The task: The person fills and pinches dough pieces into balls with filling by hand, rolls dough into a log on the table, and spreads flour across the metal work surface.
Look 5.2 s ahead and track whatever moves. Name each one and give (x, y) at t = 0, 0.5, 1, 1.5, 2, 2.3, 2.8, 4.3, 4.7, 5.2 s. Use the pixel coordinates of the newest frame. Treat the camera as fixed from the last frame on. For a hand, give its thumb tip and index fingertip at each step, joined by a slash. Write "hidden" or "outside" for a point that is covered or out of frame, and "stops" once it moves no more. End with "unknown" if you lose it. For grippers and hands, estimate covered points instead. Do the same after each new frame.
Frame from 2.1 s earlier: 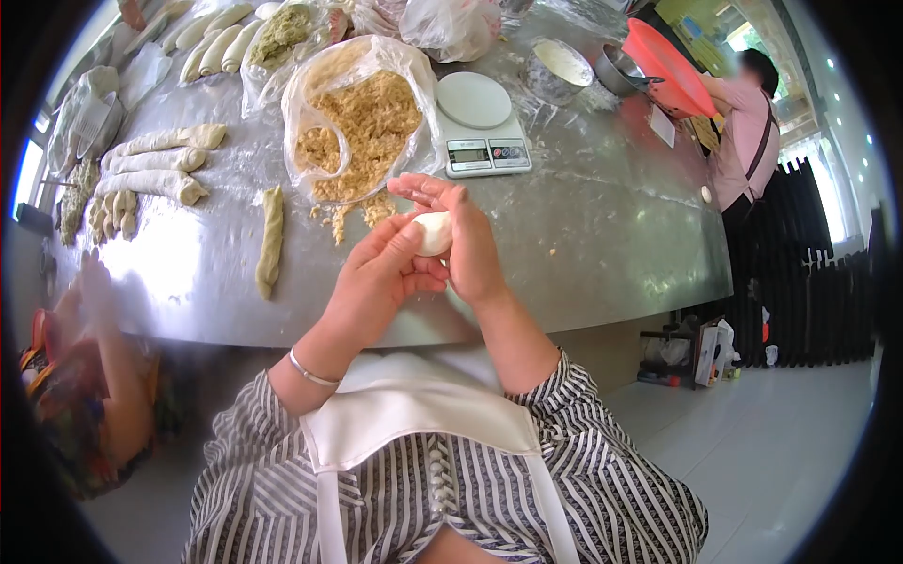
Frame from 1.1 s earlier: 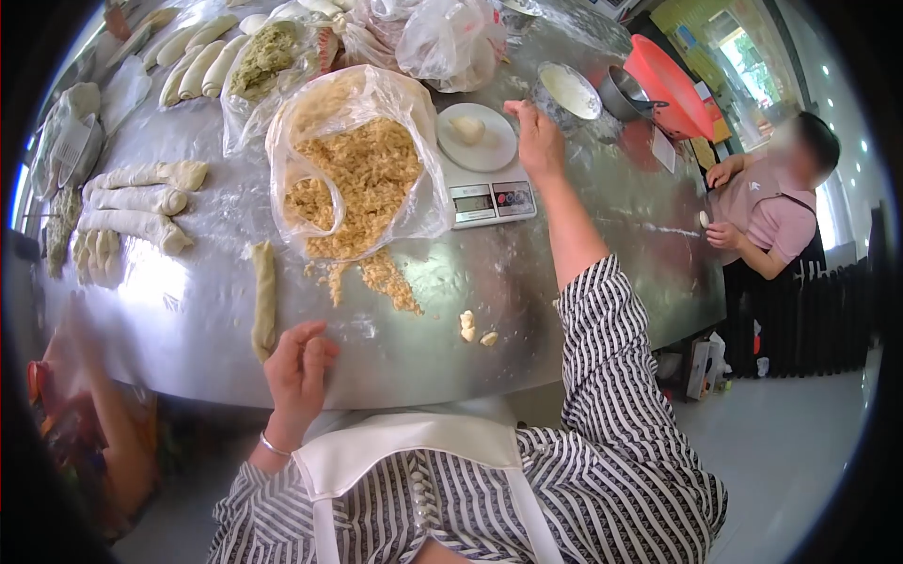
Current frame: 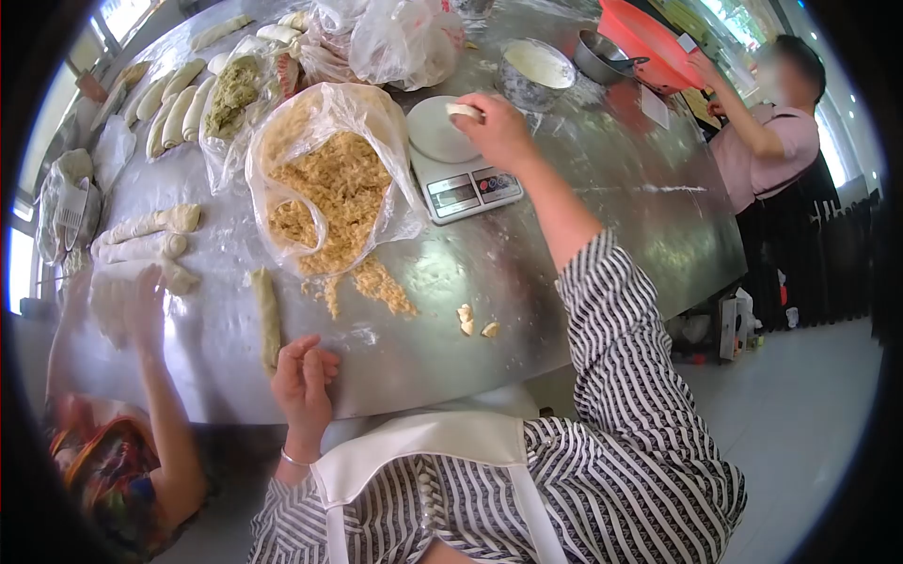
white filled dough ball: (461, 111) (610, 221) (585, 258) (586, 261) (581, 264) (576, 270) (574, 270) (585, 228) (583, 229) (589, 239)
right hand: (452, 125)/(458, 109) (593, 224)/(604, 217) (579, 262)/(588, 252) (579, 257)/(591, 240) (578, 210)/(585, 189) (573, 221)/(581, 196) (578, 219)/(581, 203) (585, 187)/(590, 170) (584, 188)/(590, 172) (591, 232)/(591, 220)

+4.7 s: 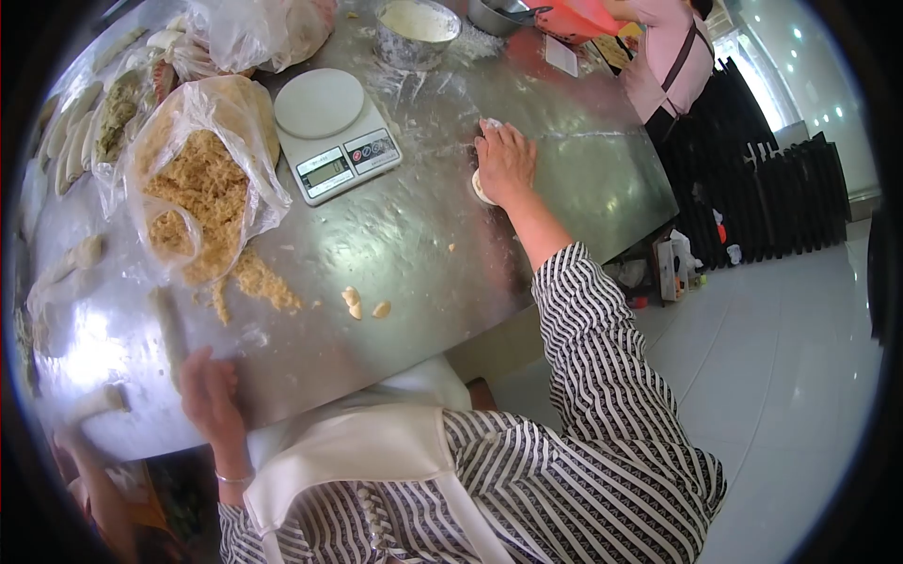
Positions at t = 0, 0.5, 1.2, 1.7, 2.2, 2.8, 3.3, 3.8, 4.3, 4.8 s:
white filled dough ball: (483, 186) (487, 220) (226, 551) outside outside outside (540, 94) (558, 56) (620, 56) (614, 53)
left hand: (208, 365)/(208, 349) (217, 362)/(217, 346) (286, 355)/(312, 320) (302, 396)/(316, 352) (321, 377)/(329, 340) (406, 294)/(411, 272) (401, 253)/(409, 243) (423, 242)/(431, 236) (488, 218)/(489, 214) (492, 206)/(500, 197)
right hand: (477, 142)/(483, 124) (487, 187)/(487, 174) (312, 352)/(312, 309) (327, 373)/(310, 378) (380, 376)/(360, 335) (436, 306)/(440, 279) (531, 178)/(542, 149) (515, 173)/(514, 145) (559, 106)/(565, 94) (567, 82)/(572, 68)

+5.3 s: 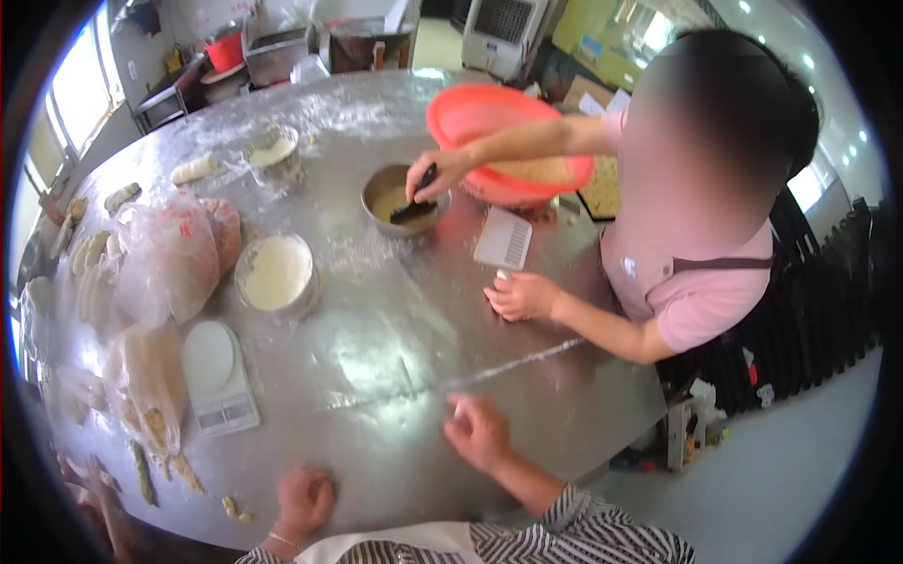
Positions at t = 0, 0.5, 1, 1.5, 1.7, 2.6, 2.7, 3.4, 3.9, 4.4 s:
left hand: (321, 482)/(323, 480) (319, 484)/(319, 478) (267, 499)/(274, 481) (176, 489)/(181, 484) (179, 505)/(183, 501) (181, 518)/(182, 513) (181, 517)/(182, 513) (181, 509)/(183, 504) stops
right hand: (449, 422)/(452, 401) (390, 490)/(393, 469) (381, 486)/(389, 474) (383, 483)/(391, 471) (386, 484)/(392, 471) (296, 405)/(301, 400) (264, 346)/(268, 342) (285, 264)/(294, 265) (459, 410)/(483, 392) (311, 482)/(310, 441)

